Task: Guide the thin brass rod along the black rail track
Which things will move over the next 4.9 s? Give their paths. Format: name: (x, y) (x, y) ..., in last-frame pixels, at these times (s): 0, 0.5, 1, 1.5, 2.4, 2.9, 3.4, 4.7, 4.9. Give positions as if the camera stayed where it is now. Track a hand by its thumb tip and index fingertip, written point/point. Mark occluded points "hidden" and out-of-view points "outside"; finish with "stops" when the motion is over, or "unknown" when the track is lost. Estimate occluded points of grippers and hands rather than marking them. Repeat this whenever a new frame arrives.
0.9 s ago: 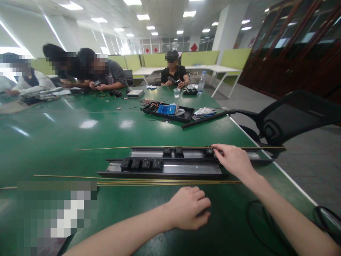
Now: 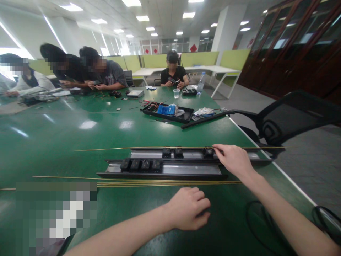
right hand: (216, 149)/(213, 147) (218, 148)/(215, 147) (219, 148)/(216, 147) (220, 148)/(218, 148) (226, 148)/(224, 148) (230, 148)/(229, 148) (238, 147)/(238, 149) (264, 149)/(266, 148) (265, 148)/(268, 148)

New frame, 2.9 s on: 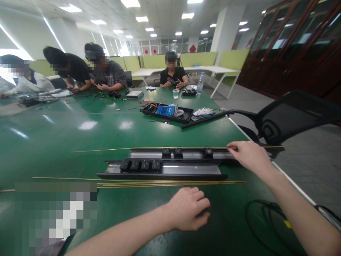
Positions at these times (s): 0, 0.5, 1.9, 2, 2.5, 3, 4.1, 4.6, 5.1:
right hand: (229, 148)/(228, 148) (237, 147)/(237, 149) (263, 148)/(265, 148) (265, 148)/(267, 147) (272, 148)/(273, 147) unknown

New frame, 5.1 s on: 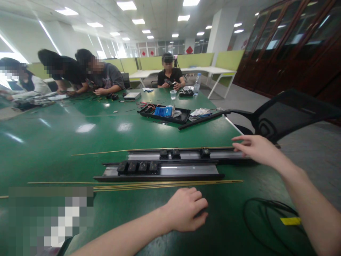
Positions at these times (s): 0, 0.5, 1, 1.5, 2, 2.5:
right hand: (234, 144)/(233, 142) (213, 150)/(209, 146) (211, 148)/(208, 147) (213, 148)/(210, 147) (215, 148)/(213, 148) (219, 148)/(217, 148)

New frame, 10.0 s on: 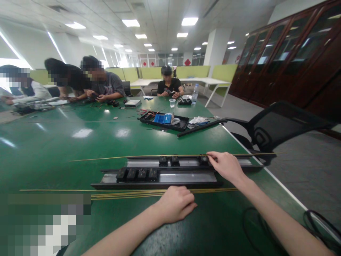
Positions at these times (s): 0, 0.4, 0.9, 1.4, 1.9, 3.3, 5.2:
right hand: (210, 156)/(207, 155) (212, 155)/(208, 156) (215, 155)/(213, 156) (221, 155)/(220, 156) (227, 156)/(226, 157) (245, 156)/(245, 157) (270, 156)/(272, 154)

